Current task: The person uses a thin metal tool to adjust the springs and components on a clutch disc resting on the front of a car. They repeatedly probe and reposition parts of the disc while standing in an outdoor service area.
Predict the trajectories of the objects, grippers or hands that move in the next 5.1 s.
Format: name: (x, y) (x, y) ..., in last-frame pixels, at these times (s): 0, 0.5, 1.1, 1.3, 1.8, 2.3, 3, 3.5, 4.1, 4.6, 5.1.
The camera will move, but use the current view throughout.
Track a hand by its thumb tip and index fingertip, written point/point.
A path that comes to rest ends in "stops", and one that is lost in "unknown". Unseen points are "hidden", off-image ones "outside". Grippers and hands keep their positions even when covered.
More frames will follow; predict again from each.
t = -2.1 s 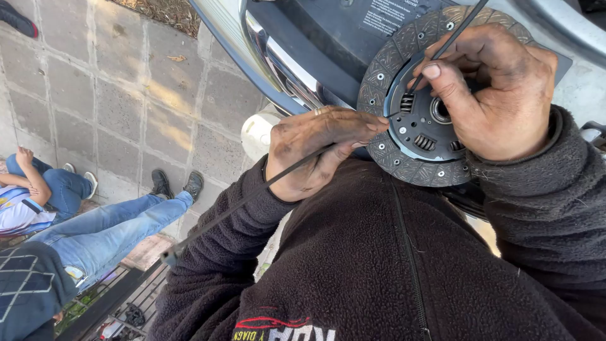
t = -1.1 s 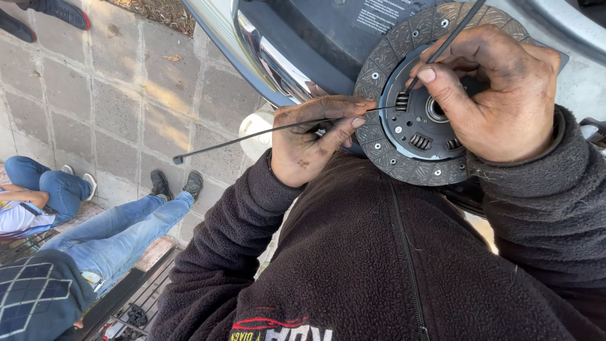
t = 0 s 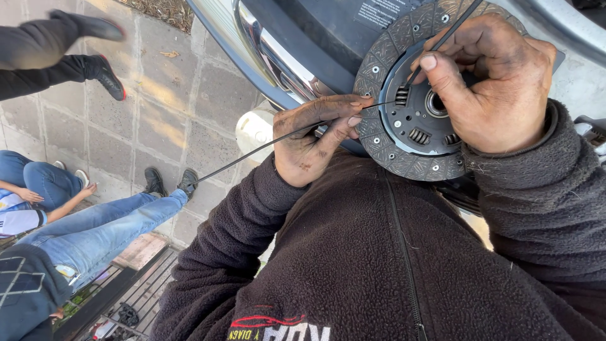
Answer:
clutch disc: (442, 93) (442, 93) (442, 93) (442, 93) (442, 93) (442, 93) (442, 93) (442, 93) (442, 93) (447, 100) (457, 100)
black zip tie: (445, 38) (445, 38) (452, 41) (451, 43) (463, 46) (463, 47) (470, 51) (457, 52) stops
black zip tie: (286, 136) (287, 137) (421, 161) (473, 170) (494, 162) (488, 159) (501, 165) (500, 166) (492, 171) (444, 198) (426, 127)
left hand: (350, 120)/(356, 105) (349, 119)/(356, 106) (353, 110)/(375, 94) (402, 125)/(402, 105) (406, 120)/(406, 105) (410, 114)/(424, 85) (413, 121)/(421, 102) (407, 122)/(421, 99) (401, 126)/(424, 106) (393, 143)/(416, 122) (402, 115)/(401, 83)
right hand: (433, 52)/(445, 53) (438, 50)/(446, 51) (441, 52)/(449, 53) (439, 54)/(445, 52) (442, 57)/(448, 49) (439, 63)/(449, 56) (444, 63)/(455, 54) (430, 71)/(450, 54) (441, 76)/(467, 38) (435, 131)/(428, 113) (428, 142)/(427, 122)

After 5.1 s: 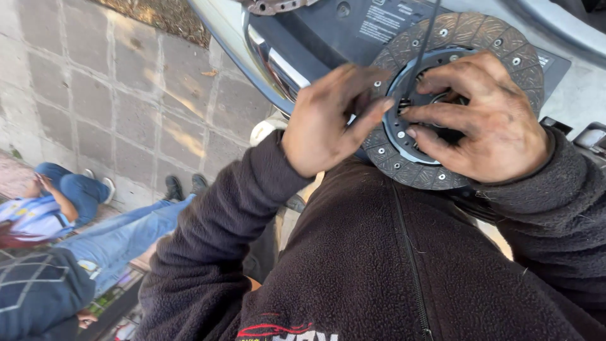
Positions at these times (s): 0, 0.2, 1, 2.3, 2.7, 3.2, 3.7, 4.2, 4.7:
clutch disc: (450, 100) (451, 98) (470, 93) (453, 102) (450, 106) (442, 107) (421, 107) (415, 120) (424, 118)
black zip tie: (412, 119) (402, 88) (477, 58) (490, 32) (499, 47) (467, 31) (382, 70) (457, 23) hidden
left hand: (388, 107)/(386, 77) (403, 85)/(401, 69) (419, 84)/(417, 75) (445, 74)/(435, 48) (437, 83)/(413, 71) (429, 70)/(412, 60) (420, 77)/(406, 65) (415, 81)/(409, 61) (413, 75)/(404, 67)
right hand: (416, 134)/(413, 114) (416, 130)/(415, 112) (437, 115)/(448, 109) (438, 115)/(439, 107) (441, 116)/(442, 108) (414, 111)/(429, 114) (406, 112)/(420, 110) (391, 145)/(431, 92) (418, 124)/(451, 96)

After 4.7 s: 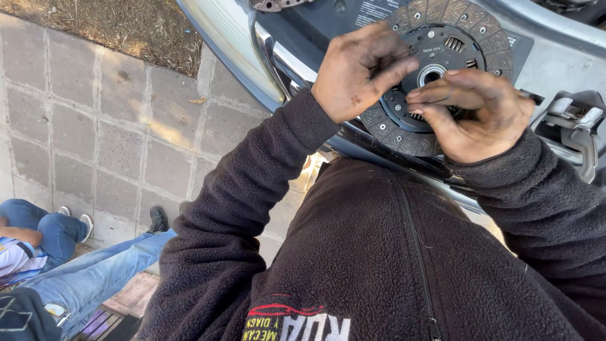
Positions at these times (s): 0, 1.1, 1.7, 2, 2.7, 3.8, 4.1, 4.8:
clutch disc: (436, 78) (463, 80) stops
black zip tie: hidden hidden outside outside (336, 22) (329, 38) (338, 34) (323, 37)
left hand: (412, 64)/(404, 57) outside outside/(540, 11) (516, 7)/(516, 24) (391, 137)/(405, 122) (374, 147)/(389, 134) (383, 151)/(398, 141) (378, 155)/(383, 128)
right hand: (421, 103)/(452, 66) (550, 110)/(562, 95) (590, 63)/(593, 51) (530, 99)/(537, 92) (455, 89)/(462, 76) (452, 95)/(440, 91) (445, 96)/(446, 91) (431, 112)/(421, 106)

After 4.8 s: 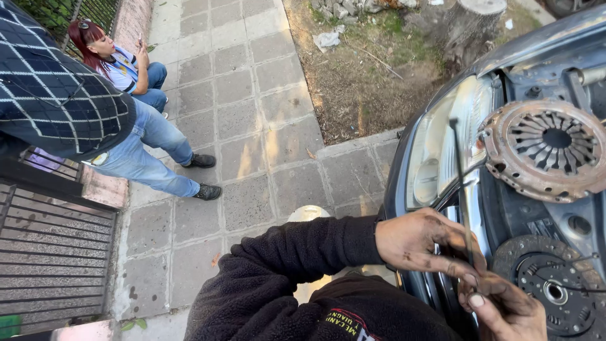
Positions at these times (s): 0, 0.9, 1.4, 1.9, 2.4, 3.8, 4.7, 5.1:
black zip tie: (464, 197) (441, 193) (561, 207) (494, 280) (498, 315) (536, 214) (562, 236) (571, 248)
left hand: (462, 280)/(475, 270) (496, 291)/(509, 287) (584, 233)/(596, 230) (540, 267)/(554, 264) (519, 276)/(550, 274) (553, 265)/(557, 260) (547, 249)/(543, 244) (548, 251)/(546, 245)
right hand: (475, 297)/(470, 287) (474, 317)/(482, 310) (491, 300)/(523, 296) (494, 296)/(526, 293) (497, 296)/(532, 293) (507, 298)/(542, 296) (501, 296)/(537, 295) (501, 296)/(536, 295)

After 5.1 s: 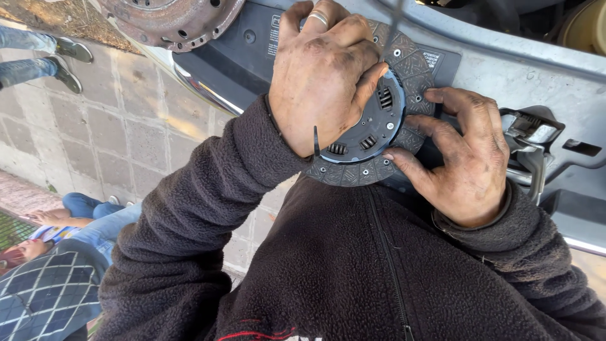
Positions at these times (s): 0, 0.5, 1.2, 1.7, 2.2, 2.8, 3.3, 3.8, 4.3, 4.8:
black zip tie: (392, 30) (382, 34) (393, 38) (380, 33) (384, 24) (395, 24) (397, 27) (393, 21) (395, 18) (414, 31)
left hand: (375, 67)/(370, 58) (372, 71)/(367, 58) (324, 87)/(317, 55) (355, 142)/(373, 111) (372, 122)/(369, 102) (359, 142)/(359, 125) (352, 138)/(348, 121) (359, 139)/(354, 118) (361, 134)/(351, 108) (346, 139)/(334, 111)
right hand: (389, 155)/(413, 121) (399, 146)/(420, 118) (386, 69)/(393, 57) (382, 64)/(386, 50) (386, 73)/(386, 46) (390, 130)/(393, 120) (372, 120)/(372, 105) (374, 109)/(369, 92) (382, 96)/(380, 84) (424, 38)/(445, 21)

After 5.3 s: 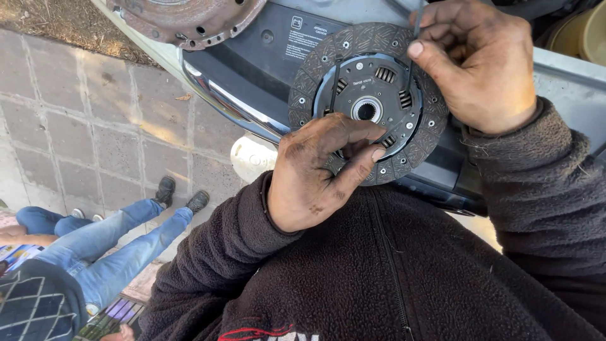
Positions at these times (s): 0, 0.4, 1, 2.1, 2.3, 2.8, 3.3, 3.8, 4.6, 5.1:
clutch disc: (368, 106) (374, 104) (385, 106) (371, 100) (364, 102) (358, 101) (357, 100) (358, 99) (378, 103) (379, 103)
black zip tie: (416, 38) (402, 39) (411, 35) (498, 59) (489, 106) (498, 172) (497, 167) (402, 76) (409, 41) (420, 41)
left hand: (378, 154)/(377, 131) (384, 151)/(396, 118) (387, 140)/(408, 107) (368, 142)/(385, 111) (369, 145)/(381, 116) (370, 147)/(380, 117) (370, 147)/(379, 119) (371, 144)/(380, 115) (377, 145)/(389, 121) (379, 145)/(390, 122)
right hand: (418, 46)/(425, 26) (404, 50)/(407, 31) (413, 54)/(419, 38) (442, 60)/(455, 58) (426, 89)/(440, 86) (430, 110)/(450, 113) (432, 113)/(452, 116) (427, 57)/(436, 51) (413, 61)/(413, 52) (417, 65)/(420, 52)

